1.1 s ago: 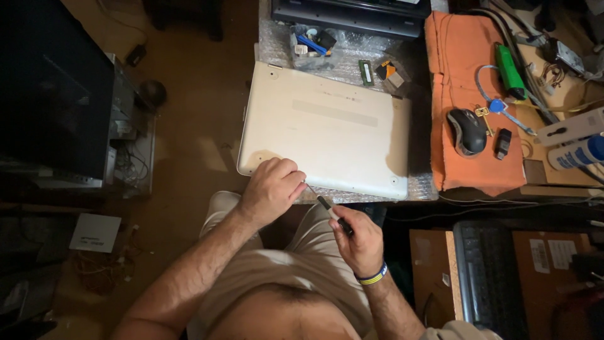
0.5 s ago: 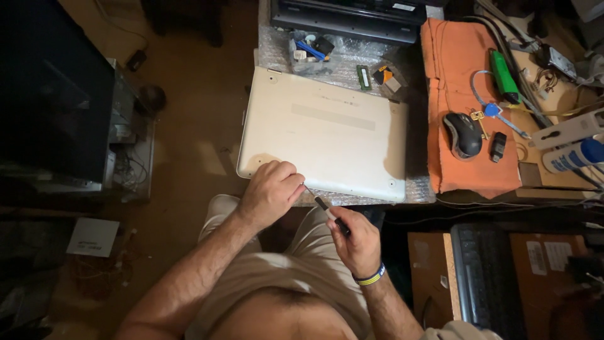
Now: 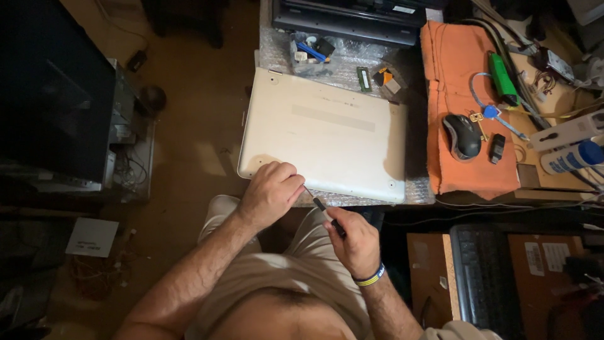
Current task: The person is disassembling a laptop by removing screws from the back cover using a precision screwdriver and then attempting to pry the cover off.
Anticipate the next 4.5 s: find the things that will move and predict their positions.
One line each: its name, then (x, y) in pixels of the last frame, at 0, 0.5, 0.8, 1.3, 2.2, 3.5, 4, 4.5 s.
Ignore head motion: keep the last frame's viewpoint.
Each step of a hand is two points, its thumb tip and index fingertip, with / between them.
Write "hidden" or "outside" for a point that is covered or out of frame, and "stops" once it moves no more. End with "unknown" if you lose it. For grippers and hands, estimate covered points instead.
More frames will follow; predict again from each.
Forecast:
black precision screwdriver: (326, 212) (324, 210) (324, 211) (323, 212) (326, 209) (348, 222) stops
right hand: (325, 222)/(327, 210) (324, 221)/(327, 209) (323, 222)/(327, 209) (321, 221)/(324, 209) (326, 221)/(329, 210) (359, 241)/(347, 223) (354, 238)/(348, 219) (347, 233)/(350, 218)

